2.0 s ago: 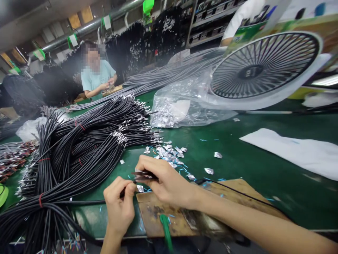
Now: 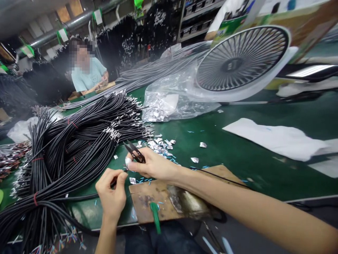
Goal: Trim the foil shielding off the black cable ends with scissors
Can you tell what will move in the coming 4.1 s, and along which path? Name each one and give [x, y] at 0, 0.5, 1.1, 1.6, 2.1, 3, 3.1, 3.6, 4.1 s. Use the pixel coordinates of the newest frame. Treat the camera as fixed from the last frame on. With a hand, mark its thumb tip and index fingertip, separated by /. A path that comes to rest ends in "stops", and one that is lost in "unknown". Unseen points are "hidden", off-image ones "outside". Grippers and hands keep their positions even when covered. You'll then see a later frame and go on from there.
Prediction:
small black scissors: [135, 153] [137, 152] [138, 161] [136, 162] [135, 165] [135, 160] [134, 159] [135, 165] [136, 167]
left hand: [123, 172]/[126, 178] [117, 172]/[123, 181] [120, 171]/[121, 172] [118, 173]/[125, 172] [119, 174]/[126, 174] [114, 173]/[115, 168] [114, 173]/[115, 167] [114, 174]/[116, 170] [115, 174]/[117, 171]
right hand: [125, 167]/[132, 170] [131, 149]/[131, 155] [125, 161]/[126, 167] [124, 162]/[126, 168] [128, 165]/[126, 171] [123, 159]/[122, 165] [123, 160]/[120, 164] [123, 165]/[118, 169] [123, 165]/[119, 171]

